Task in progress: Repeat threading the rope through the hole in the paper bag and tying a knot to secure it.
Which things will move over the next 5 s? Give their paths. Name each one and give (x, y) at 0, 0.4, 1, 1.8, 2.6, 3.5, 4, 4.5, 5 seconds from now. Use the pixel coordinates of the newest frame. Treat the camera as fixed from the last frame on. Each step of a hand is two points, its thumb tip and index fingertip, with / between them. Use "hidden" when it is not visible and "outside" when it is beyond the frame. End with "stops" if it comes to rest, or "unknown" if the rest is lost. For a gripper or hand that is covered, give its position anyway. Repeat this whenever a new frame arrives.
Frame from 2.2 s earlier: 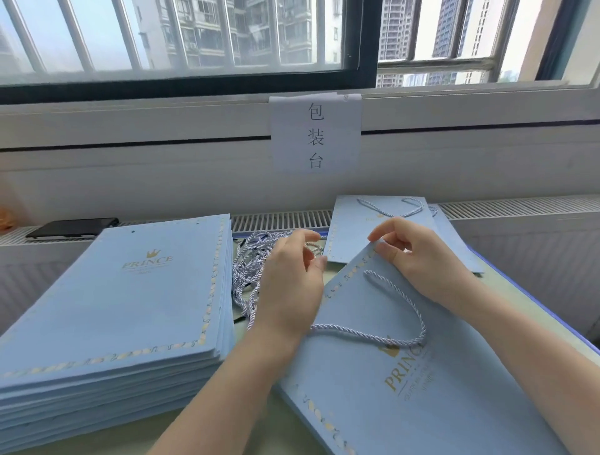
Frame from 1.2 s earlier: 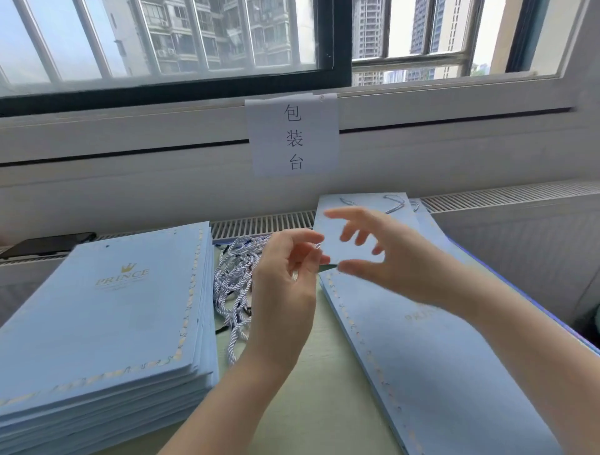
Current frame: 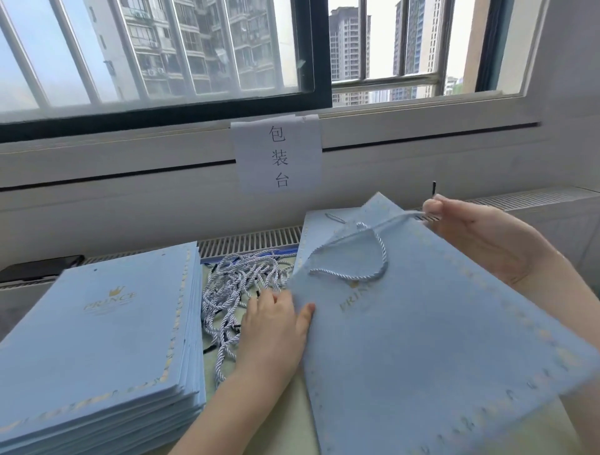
light blue PRINCE paper bag: (412, 328) (398, 335) (379, 344) (419, 389) (419, 405) (412, 454) (412, 452) outside outside
twisted silver-blue rope with black tips: (352, 235) (275, 237) (341, 265) (393, 265) (394, 306) (362, 312) (446, 253) (385, 324) (365, 316)
right hand: (426, 196)/(431, 212) (337, 236)/(338, 258) (403, 226)/(401, 248) (447, 164)/(432, 175) (383, 273)/(403, 284) (345, 265)/(332, 269) (443, 171)/(441, 166) (342, 318)/(345, 323) (349, 338)/(373, 332)

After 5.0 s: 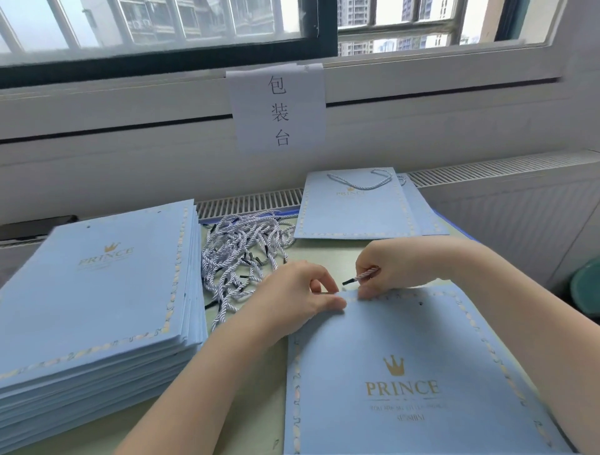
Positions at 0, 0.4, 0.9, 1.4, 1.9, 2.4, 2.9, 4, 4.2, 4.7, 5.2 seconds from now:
light blue PRINCE paper bag: (408, 408) (398, 397) (387, 373) (393, 368) (390, 367) (390, 368) (391, 374) (380, 378) (371, 379) (366, 393) (370, 391)
twisted silver-blue rope with black tips: (370, 274) (354, 266) (336, 266) (337, 242) (342, 254) (373, 258) (347, 246) (339, 273) (339, 277) (339, 265) (363, 230)
left hand: (350, 297)/(341, 291) (344, 311)/(326, 284) (319, 266)/(321, 251) (304, 251)/(313, 244) (306, 255)/(315, 246) (307, 252)/(320, 241) (305, 243)/(321, 227) (283, 257)/(300, 247) (267, 269)/(286, 251) (312, 264)/(289, 261) (294, 260)/(294, 256)
right hand: (353, 295)/(377, 289) (343, 268)/(355, 276) (320, 269)/(321, 272) (330, 240)/(330, 245) (323, 249)/(321, 251) (306, 260)/(310, 257) (307, 258)/(310, 250) (330, 258)/(322, 258) (343, 274)/(349, 271) (343, 256)/(349, 258) (424, 168)/(406, 168)

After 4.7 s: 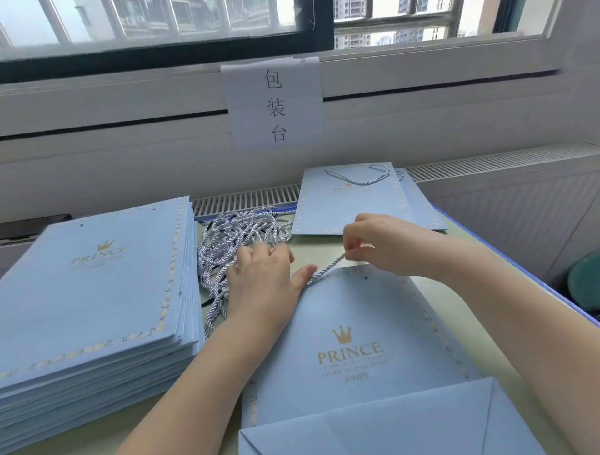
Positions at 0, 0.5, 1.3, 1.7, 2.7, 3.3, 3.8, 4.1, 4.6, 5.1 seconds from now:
light blue PRINCE paper bag: (366, 389) (369, 387) (356, 379) (352, 373) (351, 365) (344, 382) (348, 391) (346, 390) (343, 390) (346, 381)
twisted silver-blue rope with black tips: (337, 261) (361, 225) (363, 281) (353, 279) (352, 269) (364, 294) (386, 299) (387, 296) (386, 306) (381, 287)
left hand: (310, 260)/(286, 257) (292, 256)/(292, 252) (335, 279)/(313, 245) (307, 253)/(292, 266) (303, 237)/(292, 242) (323, 250)/(307, 253) (332, 256)/(318, 261) (329, 252)/(315, 258) (329, 252)/(314, 259) (315, 249)/(303, 253)
right hand: (341, 251)/(347, 254) (422, 161)/(405, 162) (355, 248)/(344, 254) (325, 260)/(319, 264) (320, 241)/(320, 241) (337, 264)/(336, 263) (345, 268)/(350, 275) (351, 273)/(343, 272) (344, 254)/(354, 269) (348, 222)/(337, 223)

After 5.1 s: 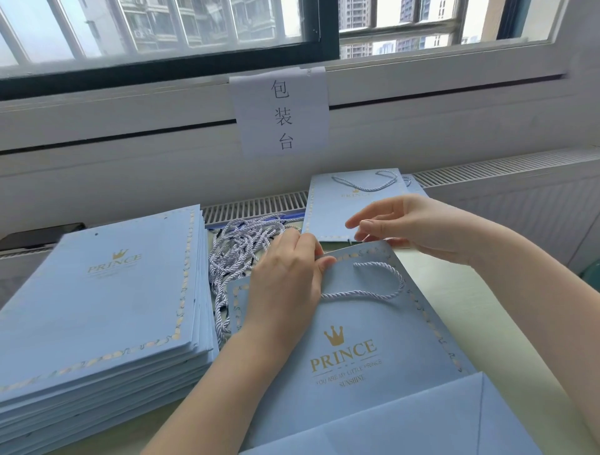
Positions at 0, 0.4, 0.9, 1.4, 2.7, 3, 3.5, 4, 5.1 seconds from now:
light blue PRINCE paper bag: (361, 389) (363, 393) (391, 305) (377, 241) (369, 188) (371, 195) stops
light blue PRINCE paper bag: (98, 289) (98, 289) (98, 289) (98, 289) (98, 289) (98, 289) (98, 289) (89, 299) (227, 262)
twisted silver-blue rope with black tips: (392, 295) (394, 304) (364, 255) (362, 201) hidden hidden hidden hidden hidden
twisted silver-blue rope with black tips: hidden hidden hidden hidden hidden (255, 257) (314, 245) (306, 290) (355, 186)
left hand: (325, 257)/(313, 261) (339, 261)/(329, 260) (389, 289)/(362, 305) (294, 238)/(294, 254) (263, 280)/(262, 264) (258, 267)/(269, 253) (297, 201)/(293, 189) (193, 274)/(198, 276) (325, 240)/(337, 229)
right hand: (358, 229)/(346, 231) (363, 255)/(371, 262) (415, 174)/(415, 176) (462, 154)/(458, 151) (410, 198)/(430, 184) (406, 211)/(401, 192) (317, 208)/(305, 228) (310, 242)/(292, 248) (347, 180)/(338, 210)

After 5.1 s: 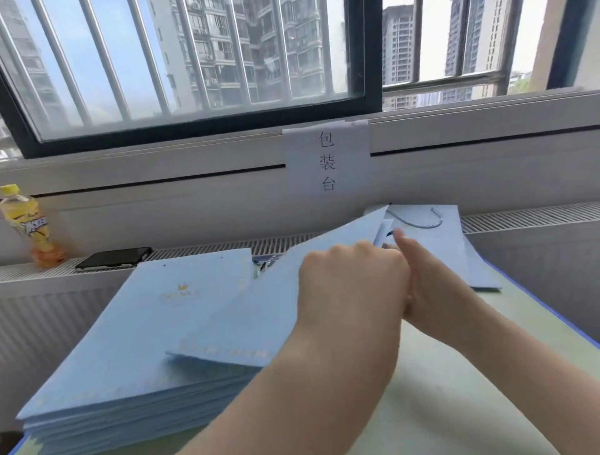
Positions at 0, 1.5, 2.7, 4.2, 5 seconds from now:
light blue PRINCE paper bag: (277, 300) (444, 390) (450, 401) (442, 397) (442, 399)
twisted silver-blue rope with black tips: (391, 236) (381, 274) (369, 294) (368, 286) (466, 314)
left hand: (360, 286)/(372, 280) (351, 293)/(339, 272) (331, 293)/(352, 271) (341, 289)/(356, 268) (344, 288)/(351, 282)
right hand: (384, 232)/(374, 257) (376, 267)/(367, 280) (362, 287)/(355, 288) (352, 283)/(354, 273) (352, 285)/(346, 270)

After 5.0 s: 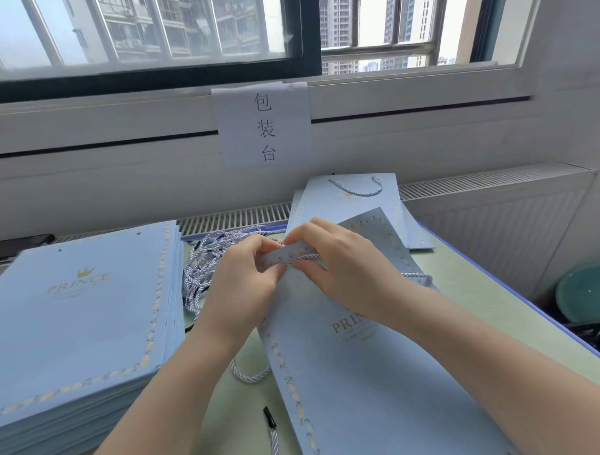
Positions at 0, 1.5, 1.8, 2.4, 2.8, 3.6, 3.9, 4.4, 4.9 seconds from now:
light blue PRINCE paper bag: (384, 361) (385, 364) (380, 363) (389, 373) (390, 376) (377, 382) stops
twisted silver-blue rope with black tips: (405, 275) (301, 273) (296, 271) (322, 303) (337, 240) (350, 296) (347, 297) (344, 299) (348, 297)
left hand: (284, 260)/(291, 253) (273, 279)/(281, 268) (274, 273)/(288, 255) (277, 264)/(265, 257) (278, 269)/(275, 263) (308, 278)/(289, 276) (304, 272)/(287, 273) (303, 268)/(284, 268) (301, 261)/(284, 267)
right hand: (292, 256)/(285, 240) (298, 268)/(290, 245) (301, 267)/(291, 248) (317, 320)/(328, 318) (369, 180)/(370, 209) (329, 254)/(319, 258) (333, 251)/(307, 255) (321, 253)/(310, 256) (312, 258)/(305, 260)

